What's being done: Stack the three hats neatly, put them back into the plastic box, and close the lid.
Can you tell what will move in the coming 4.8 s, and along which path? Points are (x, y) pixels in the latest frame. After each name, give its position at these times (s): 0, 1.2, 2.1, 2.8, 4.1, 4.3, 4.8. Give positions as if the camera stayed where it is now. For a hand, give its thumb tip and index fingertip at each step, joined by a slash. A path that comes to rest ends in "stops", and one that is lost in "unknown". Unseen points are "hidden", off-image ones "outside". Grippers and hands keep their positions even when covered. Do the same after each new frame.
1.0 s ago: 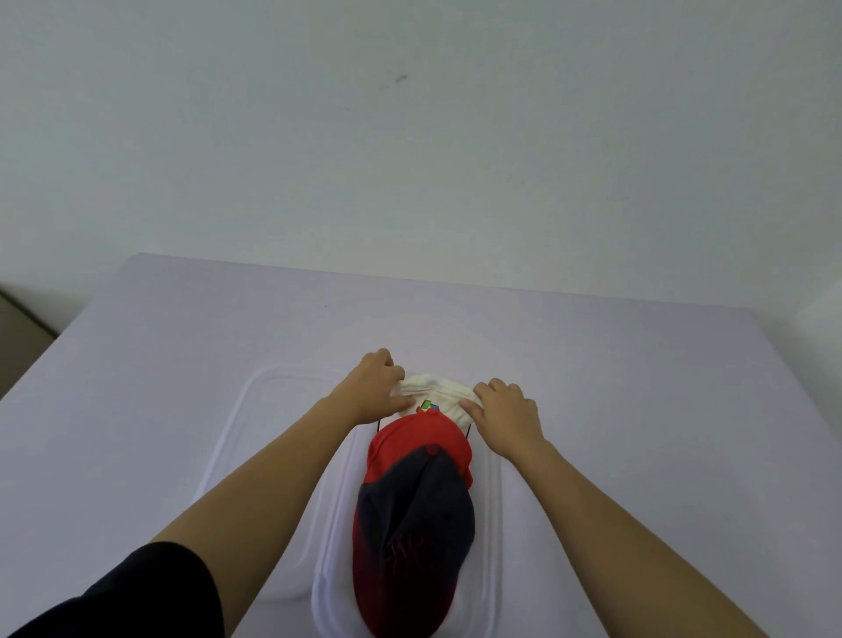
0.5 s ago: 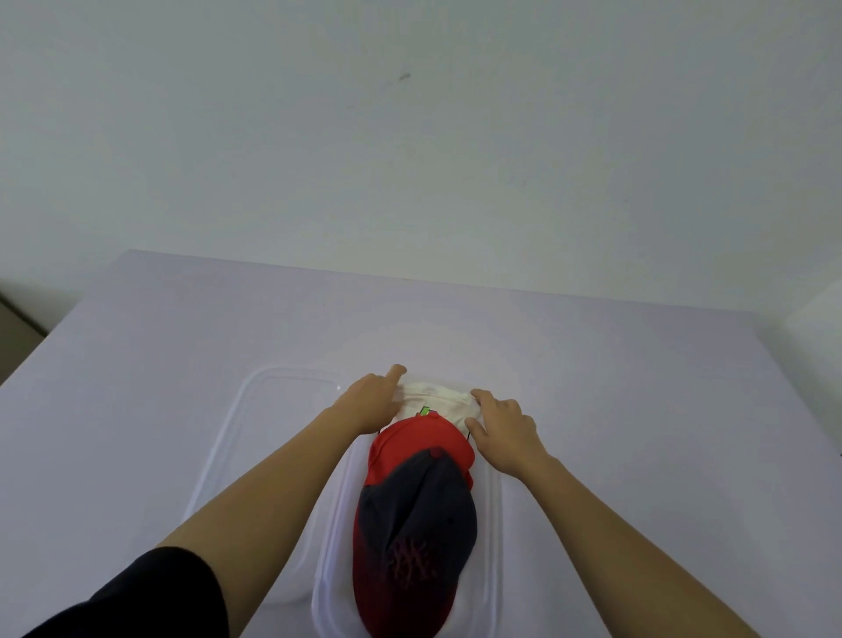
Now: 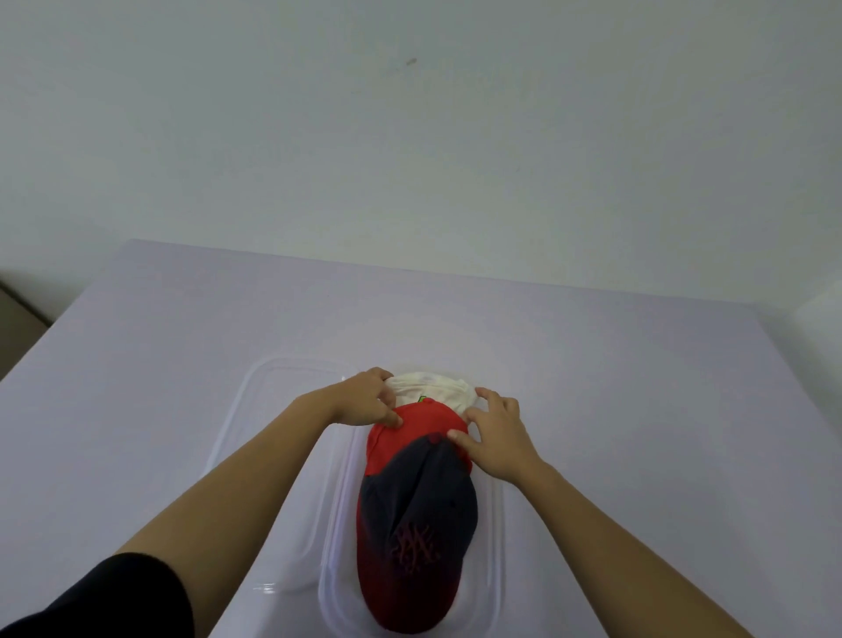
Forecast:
clear plastic lid: (283, 471) (281, 471) (329, 418) (420, 506) (417, 501) (416, 501) (433, 424)
clear plastic box: (417, 513) (417, 513) (417, 513) (417, 513) (417, 513) (417, 513) (433, 431)
stack of navy, red and white caps: (418, 497) (416, 497) (416, 497) (416, 497) (416, 497) (416, 497) (431, 425)
left hand: (400, 421)/(384, 424) (257, 462)/(192, 455) (267, 424)/(251, 357) (366, 456)/(346, 422) (363, 465)/(344, 429) (360, 474)/(325, 439) (379, 443)/(367, 447)
right hand: (447, 430)/(460, 424) (469, 487)/(492, 456) (473, 406)/(456, 388) (475, 463)/(502, 433) (475, 470)/(500, 439) (492, 484)/(522, 460) (486, 470)/(506, 453)

